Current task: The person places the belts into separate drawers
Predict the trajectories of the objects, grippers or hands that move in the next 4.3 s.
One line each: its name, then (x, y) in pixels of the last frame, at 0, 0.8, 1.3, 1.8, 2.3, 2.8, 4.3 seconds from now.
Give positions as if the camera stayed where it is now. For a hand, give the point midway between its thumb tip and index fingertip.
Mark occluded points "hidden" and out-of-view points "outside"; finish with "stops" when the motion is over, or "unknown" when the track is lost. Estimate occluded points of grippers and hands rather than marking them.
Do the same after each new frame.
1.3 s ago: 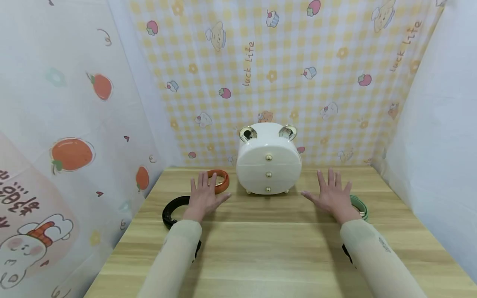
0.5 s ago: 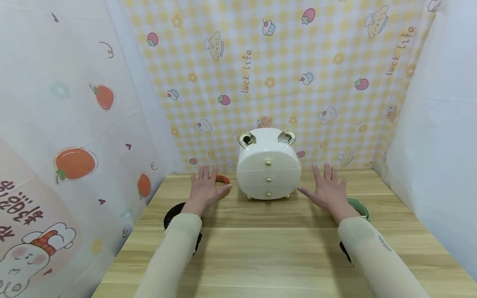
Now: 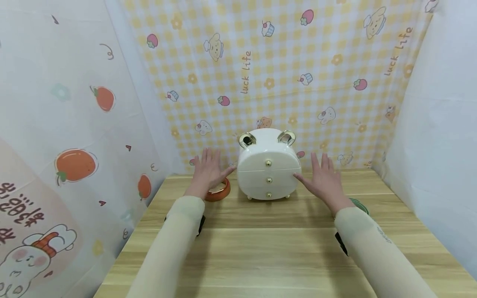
left hand: (224, 158) (231, 138) (236, 137) (241, 135) (243, 138) stops
right hand: (302, 163) (294, 150) (285, 151) (278, 157) (274, 161) (269, 163) (267, 164)

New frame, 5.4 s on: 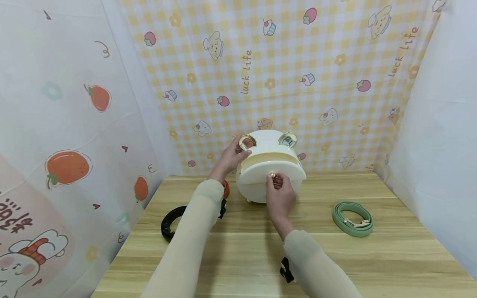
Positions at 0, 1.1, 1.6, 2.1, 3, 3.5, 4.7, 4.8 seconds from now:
white top drawer with gold knob: (271, 171) (273, 178) stops
right hand: (270, 176) (272, 188) (272, 193) (274, 195) (310, 189) (339, 186) (371, 206) (371, 207)

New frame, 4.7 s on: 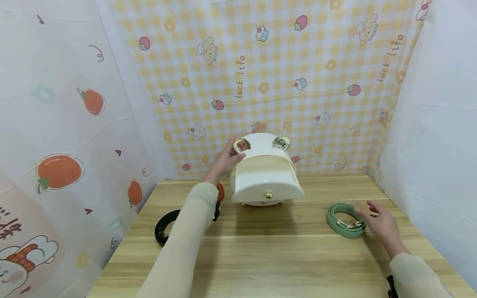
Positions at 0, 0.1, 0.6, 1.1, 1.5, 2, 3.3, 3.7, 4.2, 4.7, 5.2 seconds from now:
green coiled belt: (346, 220) (346, 220) (346, 220) (345, 220) (346, 220) (346, 220) (337, 212) (333, 200) (329, 179) (316, 168) (298, 164)
right hand: (363, 207) (363, 208) (361, 211) (359, 213) (359, 213) (357, 215) (351, 208) (347, 196) (342, 174) (329, 162) (311, 158)

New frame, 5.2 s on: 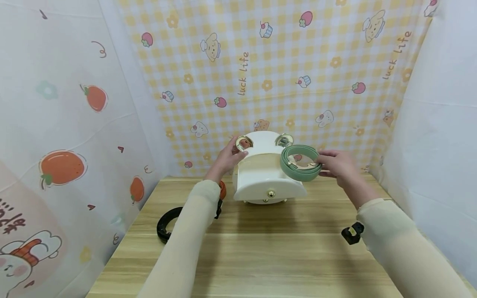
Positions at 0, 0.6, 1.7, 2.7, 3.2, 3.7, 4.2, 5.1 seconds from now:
green coiled belt: (301, 163) (288, 162) (275, 167) (261, 170) stops
right hand: (315, 156) (300, 156) (288, 164) (287, 161) (289, 153) (293, 149) (292, 156) (272, 196)

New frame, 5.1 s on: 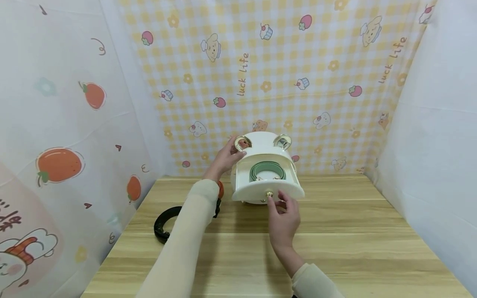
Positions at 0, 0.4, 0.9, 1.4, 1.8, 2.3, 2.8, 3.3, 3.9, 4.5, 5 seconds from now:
white top drawer with gold knob: (268, 185) (268, 184) (268, 184) (267, 179) (265, 174) (266, 169) (264, 167) stops
right hand: (271, 195) (266, 197) (266, 195) (264, 189) (263, 182) (263, 176) (262, 172) (262, 169) (261, 168) (261, 168) (274, 157)

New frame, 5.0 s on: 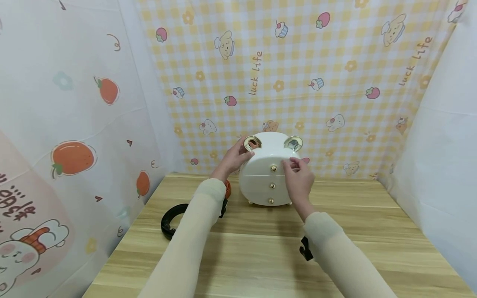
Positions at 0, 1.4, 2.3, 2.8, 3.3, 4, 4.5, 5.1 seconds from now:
left hand: (249, 142) (217, 169) (191, 180) (205, 186) (228, 188) (255, 186) (265, 186) (272, 187)
right hand: (285, 159) (293, 139) (290, 141) stops

